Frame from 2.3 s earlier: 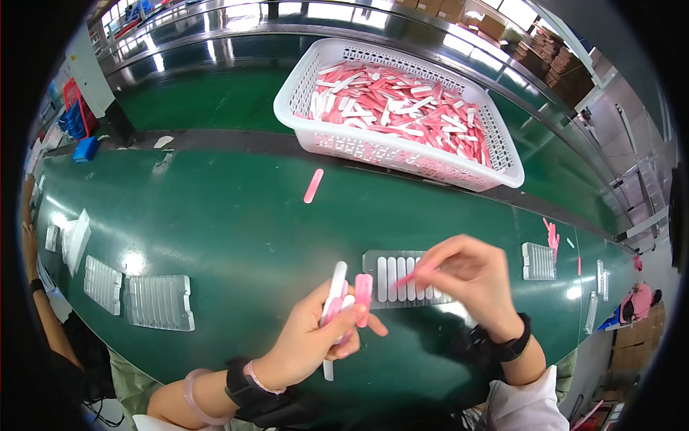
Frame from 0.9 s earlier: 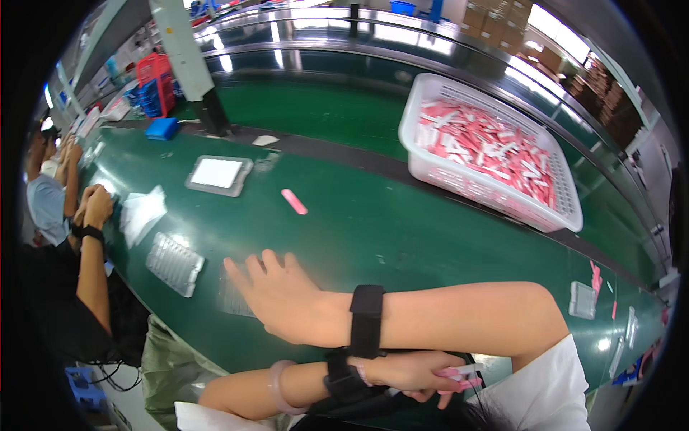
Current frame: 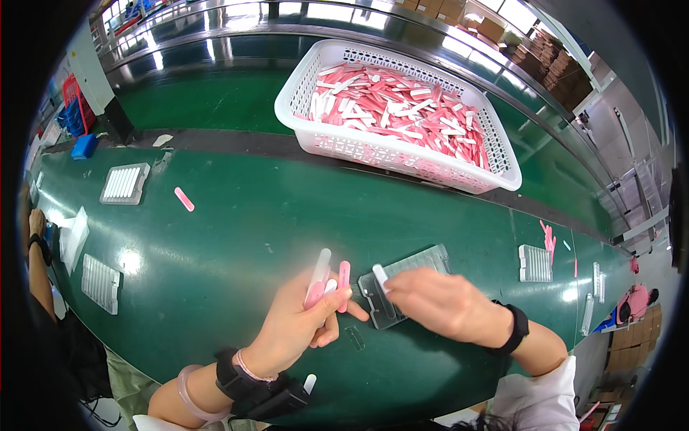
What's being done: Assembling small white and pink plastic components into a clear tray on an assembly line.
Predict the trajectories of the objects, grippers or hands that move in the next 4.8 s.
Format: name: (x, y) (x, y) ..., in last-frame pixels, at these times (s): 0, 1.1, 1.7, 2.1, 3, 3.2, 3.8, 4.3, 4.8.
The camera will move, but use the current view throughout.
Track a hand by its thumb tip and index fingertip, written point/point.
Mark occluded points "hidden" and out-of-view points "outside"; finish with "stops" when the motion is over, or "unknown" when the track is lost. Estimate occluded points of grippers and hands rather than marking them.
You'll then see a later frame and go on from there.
clear plastic slotted tray: (405, 283) (395, 272) stops
bunch of pink and white sticks: (327, 286) (327, 299) (331, 293) (337, 302) (356, 310) (344, 313) (351, 310) (351, 307) (343, 305)
pink and white plastic stick: (382, 279) (368, 275) stops
pink and white plastic stick: hidden (375, 259) (378, 274) stops
pink and white plastic stick: hidden hidden (369, 286) (364, 315) (390, 273) stops
pink and white plastic stick: hidden hidden hidden hidden (380, 292) (395, 252) (400, 271) stops
pink and white plastic stick: hidden hidden hidden hidden hidden hidden (384, 319) (404, 258) (408, 269)
left hand: (344, 288)/(342, 293) (330, 280)/(352, 280) (345, 292)/(354, 291) (360, 313)/(365, 302) (365, 309)/(384, 307) (352, 301)/(374, 296) (365, 323)/(376, 308) (361, 318)/(373, 293) (360, 309)/(367, 296)
right hand: (408, 302)/(403, 292) (402, 308)/(383, 283) (390, 303)/(391, 290) (376, 305)/(371, 296) (402, 281)/(398, 277) (416, 289)/(408, 273) (406, 299)/(396, 294) (406, 254)/(406, 239) (409, 285)/(400, 279)

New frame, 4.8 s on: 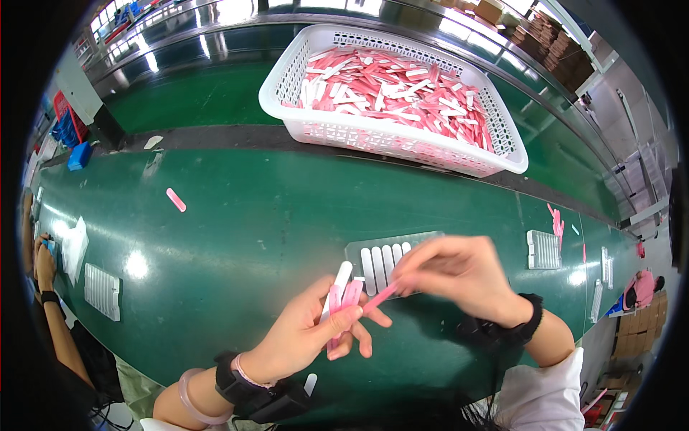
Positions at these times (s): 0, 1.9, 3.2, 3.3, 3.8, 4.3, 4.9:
clear plastic slotted tray: (395, 265) (395, 265) (255, 211) (185, 197) (133, 195) (133, 195) hidden
clear plastic slotted tray: hidden hidden hidden (100, 297) (105, 301) (195, 299) (195, 299)
bunch of pink and white sticks: (341, 302) (347, 316) (388, 362) (389, 367) (388, 383) (398, 383) (397, 379)
pink and white plastic stick: (175, 199) (175, 199) (175, 199) (175, 199) (175, 199) (175, 199) (124, 196)
pink and white plastic stick: (381, 296) (415, 266) hidden hidden hidden hidden hidden
left hand: (359, 306)/(366, 291) (357, 309)/(373, 305) (392, 366)/(415, 347) (393, 372)/(411, 363) (384, 382)/(403, 385) (388, 390)/(417, 381) (401, 378)/(422, 369)
right hand: (410, 279)/(400, 273) (432, 312)/(431, 277) (308, 244)/(291, 155) (218, 224)/(205, 149) (147, 333)/(118, 285) (202, 265)/(185, 244) (152, 225)/(136, 204)

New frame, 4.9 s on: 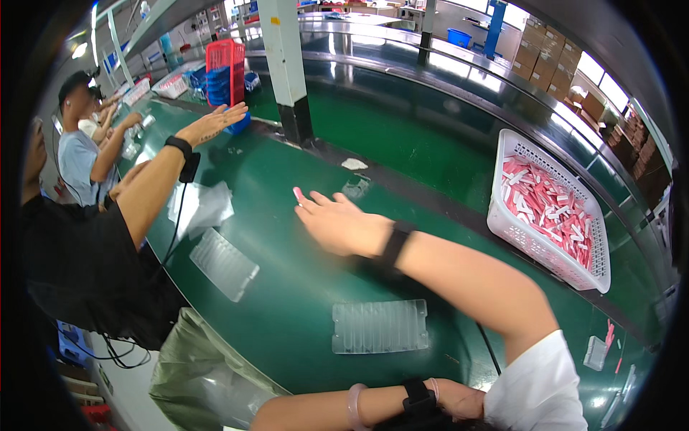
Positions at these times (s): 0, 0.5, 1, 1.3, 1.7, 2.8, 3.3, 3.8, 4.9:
bunch of pink and white sticks: (485, 419) (489, 415) (492, 374) (489, 356) (491, 379) (496, 350) (488, 357) (488, 352) (482, 364)
pink and white plastic stick: (299, 196) (496, 307) (521, 348) (514, 356) (503, 395) hidden hidden hidden hidden
pink and white plastic stick: hidden hidden hidden hidden hidden (516, 357) (518, 335) (511, 344) (511, 344)
pink and white plastic stick: hidden hidden hidden hidden hidden hidden hidden (537, 330) (518, 345)
left hand: (487, 419)/(497, 417) (498, 414)/(497, 421) (497, 381)/(507, 372) (496, 362)/(499, 356) (496, 382)/(490, 384) (503, 353)/(502, 356) (498, 346)/(501, 349) (502, 351)/(497, 350) (492, 360)/(500, 352)
right hand: (319, 236)/(304, 208) (498, 321)/(496, 307) (531, 351)/(529, 343) (520, 361)/(520, 354) (485, 312)/(494, 281) (524, 367)/(517, 360) (518, 370)/(517, 350) (544, 335)/(544, 330) (529, 334)/(531, 326)

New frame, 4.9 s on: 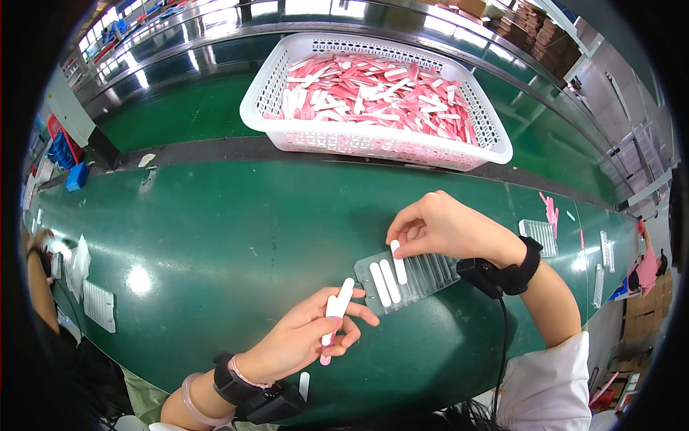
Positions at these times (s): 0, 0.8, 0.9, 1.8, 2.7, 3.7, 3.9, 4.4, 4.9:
clear plastic slotted tray: (407, 278) (407, 278) (407, 278) (407, 278) (407, 278) (407, 278) (407, 278) (407, 278) (388, 280)
bunch of pink and white sticks: (335, 317) (330, 319) (316, 321) (342, 297) (343, 301) (337, 330) (354, 332) hidden hidden
pink and white plastic stick: (398, 262) (378, 278) stops
pink and white plastic stick: hidden (352, 305) (353, 286) (387, 262) (388, 276) stops
pink and white plastic stick: hidden hidden hidden hidden (400, 247) (397, 272) stops
pink and white plastic stick: hidden hidden hidden hidden hidden hidden hidden (401, 272) (418, 266)
left hand: (342, 311)/(361, 292) (349, 313)/(364, 302) (346, 306)/(360, 292) (341, 304)/(354, 302) (339, 303)/(355, 298) (347, 320)/(357, 264) (357, 335)/(358, 276) (339, 305)/(364, 298) (299, 266)/(339, 269)
right hand: (399, 256)/(402, 242) (361, 309)/(354, 298) (372, 298)/(369, 283) (408, 314)/(394, 295) (418, 273)/(413, 252) (417, 262)/(410, 231) (396, 314)/(382, 278) (412, 248)/(412, 250) (411, 291)/(404, 253)

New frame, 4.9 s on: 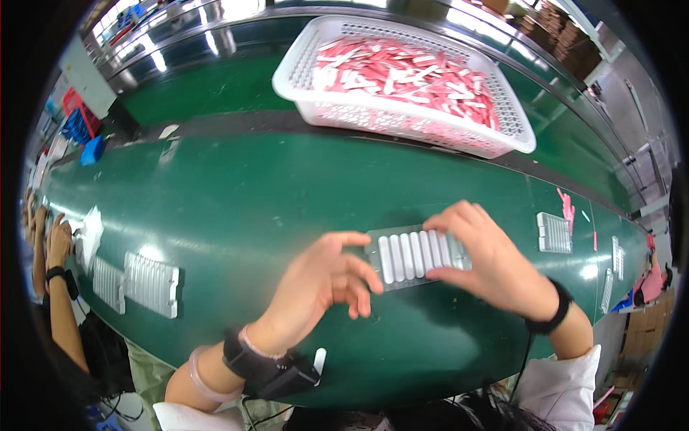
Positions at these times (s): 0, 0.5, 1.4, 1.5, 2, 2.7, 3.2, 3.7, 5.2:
clear plastic slotted tray: (418, 256) (417, 251) (417, 251) (417, 251) (419, 254) (169, 190) (119, 187) stops
clear plastic slotted tray: (151, 284) (151, 284) (151, 284) (151, 284) (151, 284) (151, 284) (145, 286) (264, 265) (409, 277)
clear plastic slotted tray: (109, 284) (109, 284) (109, 284) (109, 284) (109, 284) (109, 284) (118, 286) (206, 286) (550, 273)
pink and white plastic stick: (319, 364) (316, 379) (401, 279) (399, 279) (454, 247) hidden hidden hidden hidden
left hand: (331, 234)/(369, 242) (290, 193)/(325, 198) (371, 278)/(377, 283) (375, 285)/(383, 285) (375, 281)/(390, 279) (143, 314)/(138, 282) (121, 305)/(119, 265) (201, 309)/(196, 252) unknown
right hand: (437, 271)/(435, 230) (355, 375)/(354, 363) (410, 285)/(397, 262) (426, 277)/(412, 255) (472, 292)/(465, 270) (202, 207)/(182, 149) (172, 287)/(143, 255) (294, 274)/(270, 233) unknown

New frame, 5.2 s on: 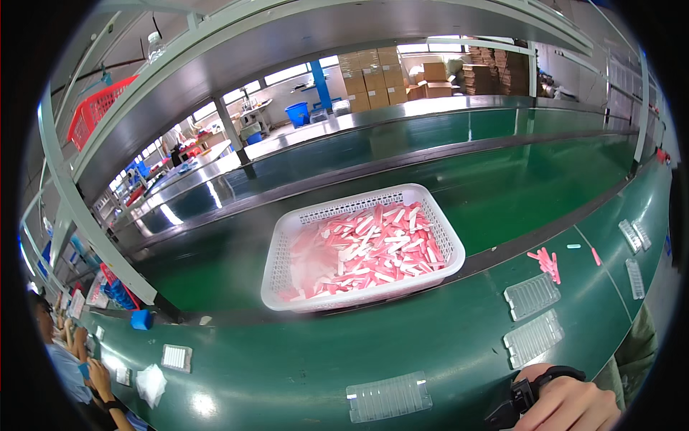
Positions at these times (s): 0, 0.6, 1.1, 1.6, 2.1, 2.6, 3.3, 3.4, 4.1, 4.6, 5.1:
bunch of pink and white sticks: hidden hidden hidden (316, 234) (339, 376) (333, 414) (336, 417) (336, 414) (326, 409) stops
pink and white plastic stick: hidden hidden hidden hidden hidden hidden hidden hidden (360, 389) (349, 407) (349, 407)
pink and white plastic stick: hidden hidden hidden hidden hidden hidden hidden hidden hidden (341, 406) (364, 403)

